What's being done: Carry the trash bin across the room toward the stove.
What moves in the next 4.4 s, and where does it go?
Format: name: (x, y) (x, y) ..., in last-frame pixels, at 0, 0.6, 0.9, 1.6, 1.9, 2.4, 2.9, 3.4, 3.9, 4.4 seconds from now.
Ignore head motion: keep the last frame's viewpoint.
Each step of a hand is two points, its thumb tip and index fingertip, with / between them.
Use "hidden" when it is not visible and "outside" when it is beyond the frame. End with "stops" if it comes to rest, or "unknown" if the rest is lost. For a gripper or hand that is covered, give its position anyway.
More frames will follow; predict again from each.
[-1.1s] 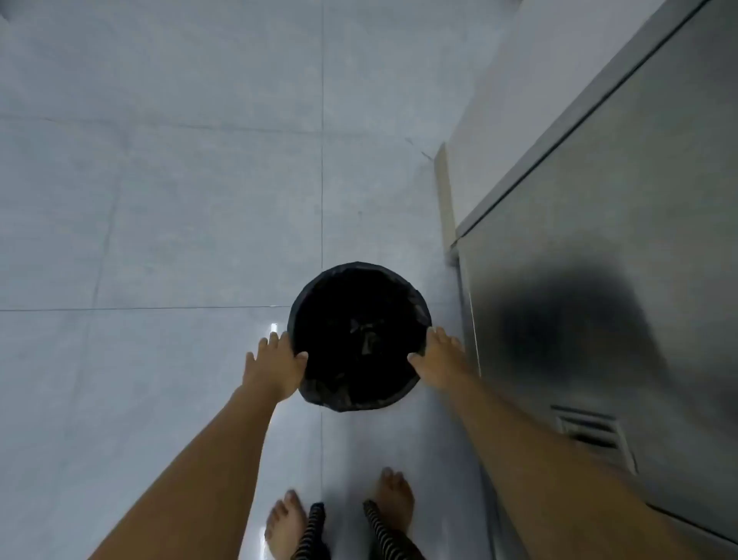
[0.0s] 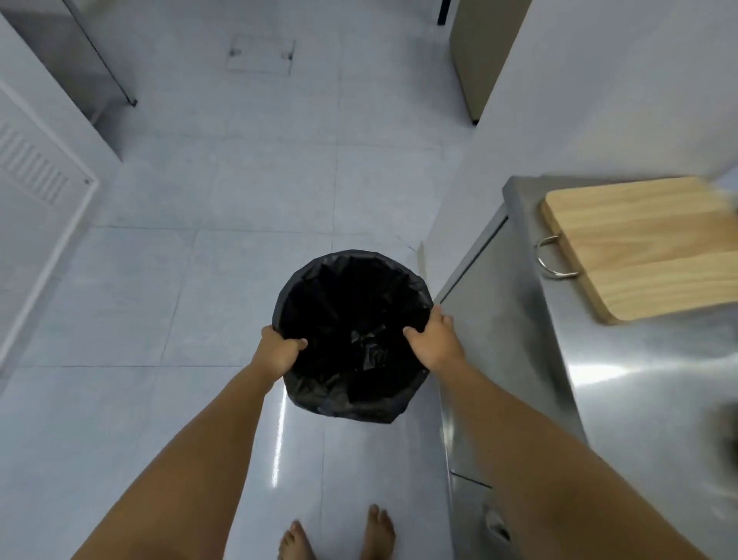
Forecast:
black trash bin with black liner: (354, 335) (364, 226) (352, 152) (368, 6) outside outside outside outside outside outside
left hand: (306, 343)/(286, 330) (312, 211)/(290, 213) (305, 131)/(288, 139) outside/(319, 7) outside outside outside outside outside outside
right hand: (406, 327)/(433, 307) (416, 202)/(445, 188) (401, 136)/(427, 135) outside outside outside outside outside outside outside

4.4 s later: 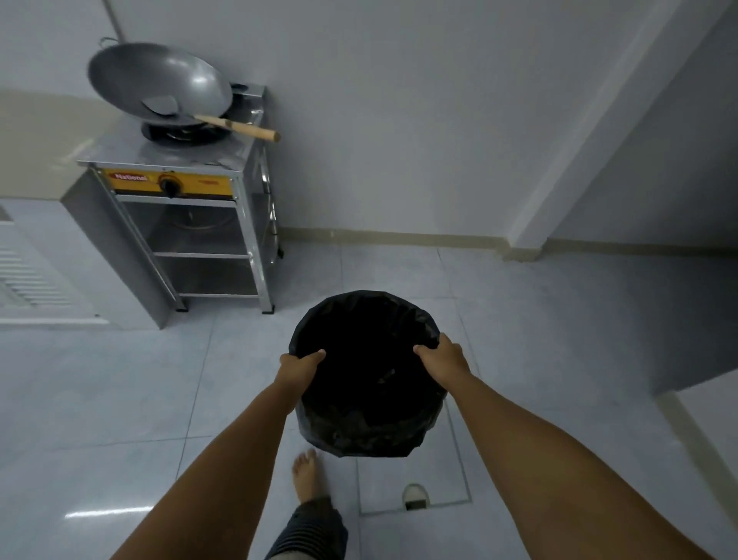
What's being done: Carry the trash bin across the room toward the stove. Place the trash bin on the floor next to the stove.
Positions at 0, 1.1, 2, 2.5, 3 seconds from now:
black trash bin with black liner: (367, 373) (329, 249) (325, 269) (326, 250) (327, 237)
left hand: (325, 349)/(302, 357) (307, 244)/(299, 252) (305, 265)/(292, 262) (305, 247)/(293, 242) (308, 234)/(296, 228)
right hand: (414, 346)/(429, 343) (353, 242)/(364, 242) (344, 270)/(357, 262) (345, 250)/(357, 243) (345, 236)/(357, 229)

